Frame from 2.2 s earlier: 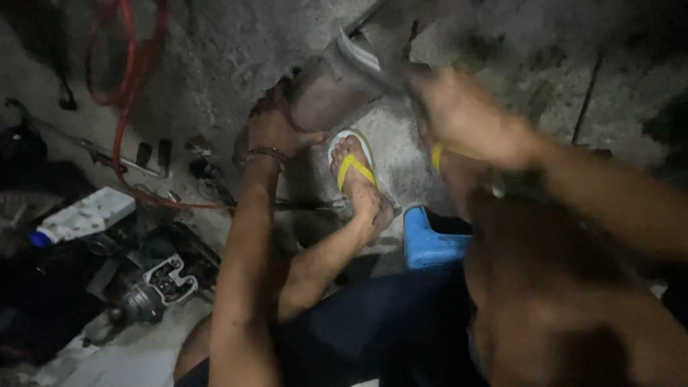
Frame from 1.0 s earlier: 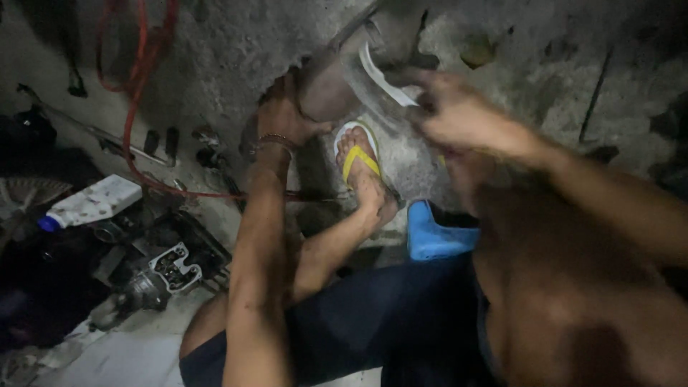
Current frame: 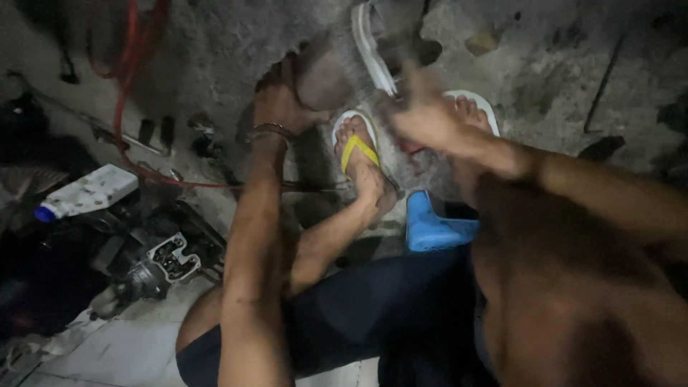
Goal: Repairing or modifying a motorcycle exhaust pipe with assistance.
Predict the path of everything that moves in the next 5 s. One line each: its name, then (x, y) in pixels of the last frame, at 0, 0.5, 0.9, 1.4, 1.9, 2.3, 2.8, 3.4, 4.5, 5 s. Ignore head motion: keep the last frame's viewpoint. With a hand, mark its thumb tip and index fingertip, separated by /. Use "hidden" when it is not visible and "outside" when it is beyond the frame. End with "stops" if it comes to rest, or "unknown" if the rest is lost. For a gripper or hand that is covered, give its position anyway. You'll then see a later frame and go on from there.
rusty motorcycle exhaust pipe: (348, 56) (345, 56) (359, 49) (347, 61) (352, 63) (358, 60) (374, 37) (354, 47) (354, 30) (354, 30)
wire brush with red handle: (387, 86) (395, 80) (487, 97) (415, 68) (386, 33) (385, 51) (592, 43) (543, 42) stops
left hand: (330, 119)/(291, 52) (328, 118)/(286, 51) (330, 121)/(292, 50) (326, 123)/(285, 55) (328, 124)/(285, 56) (326, 122)/(284, 51) (325, 122)/(279, 46) (324, 120)/(292, 48) (282, 186)/(280, 180) (380, 105)/(364, 78)
right hand: (387, 92)/(405, 49) (400, 87)/(415, 35) (468, 116)/(490, 64) (472, 38)/(431, 41) (445, 52)/(437, 44) (438, 74)/(433, 57) (597, 68)/(616, 70) (559, 116)/(607, 89) (483, 94)/(489, 69) (408, 126)/(414, 113)

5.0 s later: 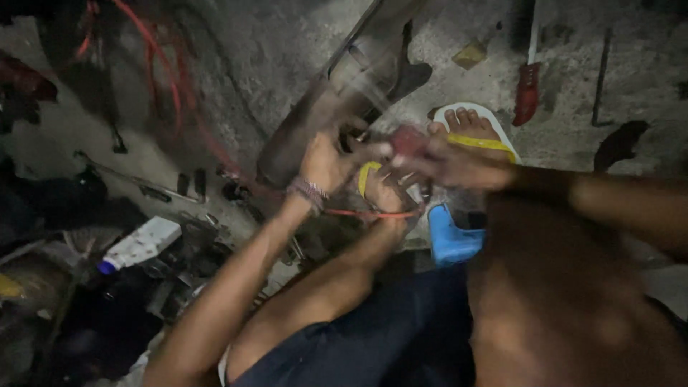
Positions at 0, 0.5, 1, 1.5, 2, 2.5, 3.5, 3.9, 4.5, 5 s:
red air blow gun with hose: (406, 143) (426, 132) (447, 106) (438, 114) (412, 134) (332, 122) hidden hidden hidden hidden
small yellowish sandpaper piece: (469, 56) (469, 56) (469, 56) (469, 56) (469, 56) (469, 56) (447, 77) (367, 134) (368, 134) (363, 146)
left hand: (378, 152)/(362, 127) (342, 116)/(313, 66) (335, 122)/(342, 81) (336, 108)/(358, 65) (315, 102)/(314, 88) (300, 102)/(280, 88) (345, 183)/(340, 167) (371, 154)/(362, 144) (353, 148)/(356, 139) (365, 151)/(349, 119)
right hand: (413, 161)/(419, 146) (427, 171)/(419, 153) (442, 132)/(430, 118) (433, 117)/(422, 127) (415, 149)/(421, 146) (342, 141)/(338, 116) (457, 75)/(468, 60) (376, 132)/(379, 121) (383, 145)/(378, 122) (378, 158)/(378, 140)

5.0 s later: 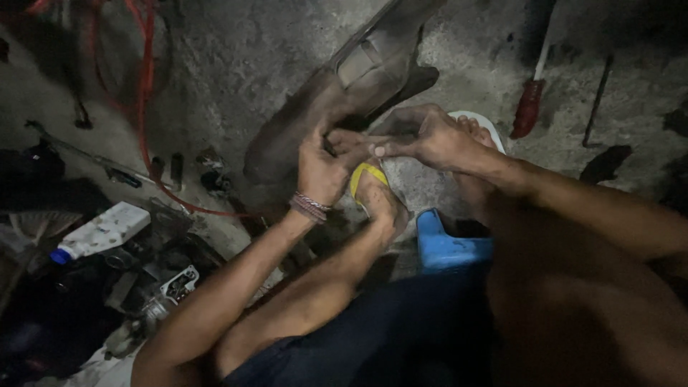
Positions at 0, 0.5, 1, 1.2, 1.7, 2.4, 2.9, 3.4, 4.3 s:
rusty motorcycle exhaust pipe: (363, 74) (361, 75) (361, 78) (365, 80) (376, 75) (375, 74) (379, 73) (383, 73) (371, 66)
small yellowish sandpaper piece: (371, 140) (394, 114) (350, 76) (355, 80) (378, 75) (369, 77) (376, 68) (382, 95) (340, 97)
left hand: (369, 146)/(354, 110) (330, 132)/(301, 100) (339, 145)/(299, 87) (344, 146)/(301, 87) (341, 153)/(305, 90) (342, 145)/(304, 86) (343, 146)/(304, 87) (346, 149)/(308, 85) (335, 103)/(298, 65)
right hand: (379, 154)/(378, 135) (392, 115)/(394, 107) (375, 82)/(359, 64) (377, 79)/(359, 69) (393, 81)/(376, 59) (389, 88)/(355, 75) (380, 83)/(383, 57) (386, 84)/(385, 78) (390, 122)/(390, 25)

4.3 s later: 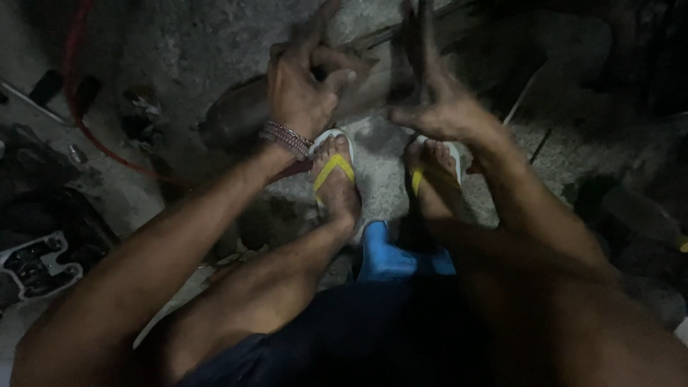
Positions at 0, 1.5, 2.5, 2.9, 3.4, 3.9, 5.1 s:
small yellowish sandpaper piece: (360, 67) (496, 79) (484, 80) (480, 86) (484, 94) (502, 102) (480, 114)
plastic bottle with yellow cap: (648, 217) (569, 170) (542, 149) (531, 153) (542, 149) (577, 158) (667, 198)
left hand: (353, 71)/(332, 15) (500, 74)/(499, 71) (466, 88)/(478, 71) (468, 87)/(471, 78) (475, 95)/(481, 81) (507, 85)/(503, 85) (478, 110)/(482, 104)
right hand: (397, 109)/(433, 16) (526, 200)/(552, 179) (514, 173)/(496, 167) (501, 175)/(491, 166) (506, 177)/(506, 158) (535, 187)/(558, 172) (534, 152)/(538, 142)

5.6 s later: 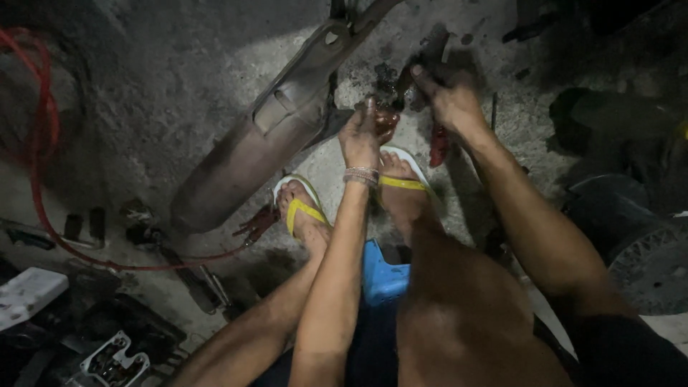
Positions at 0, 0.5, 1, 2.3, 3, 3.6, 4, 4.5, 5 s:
rusty motorcycle exhaust pipe: (277, 121) (277, 121) (277, 121) (270, 138) (267, 134) (265, 134) (264, 134) (264, 129) (263, 136)
small yellowish sandpaper piece: (389, 113) (391, 102) (394, 108) (248, 135) (254, 140) (239, 136) (250, 127) stops
left hand: (374, 104)/(384, 109) (386, 106)/(377, 96) (392, 109)/(379, 91) (201, 123)/(207, 134) (203, 123)/(210, 136) (202, 122)/(209, 138) stops
right hand: (430, 100)/(416, 85) (412, 91)/(415, 67) (427, 118)/(411, 110) (270, 151)/(247, 137) (284, 158)/(251, 139) (253, 144)/(244, 129) (279, 142)/(251, 131) (287, 148)/(259, 139) (250, 131)/(252, 119)

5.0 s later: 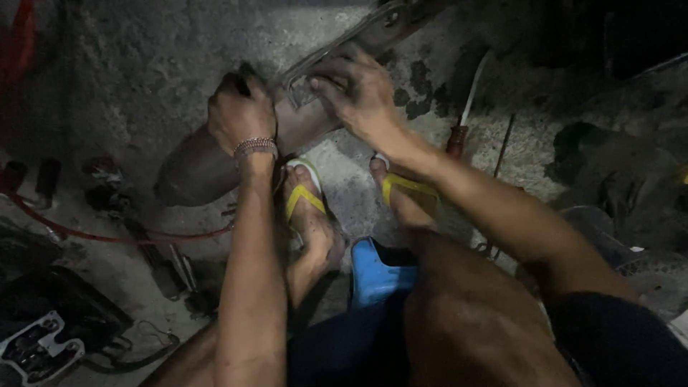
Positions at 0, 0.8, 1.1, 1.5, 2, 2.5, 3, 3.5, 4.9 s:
small yellowish sandpaper piece: (316, 86) (302, 95) (311, 98) (301, 90) (326, 75) (318, 81) (309, 88) (323, 80) (309, 86)
right hand: (314, 87)/(317, 75) (310, 92)/(310, 73) (321, 122)/(308, 80) (312, 111)/(299, 83) (344, 95)/(326, 63) (325, 99)/(303, 80) (316, 105)/(310, 73) (331, 90)/(325, 61) (322, 98)/(305, 74)

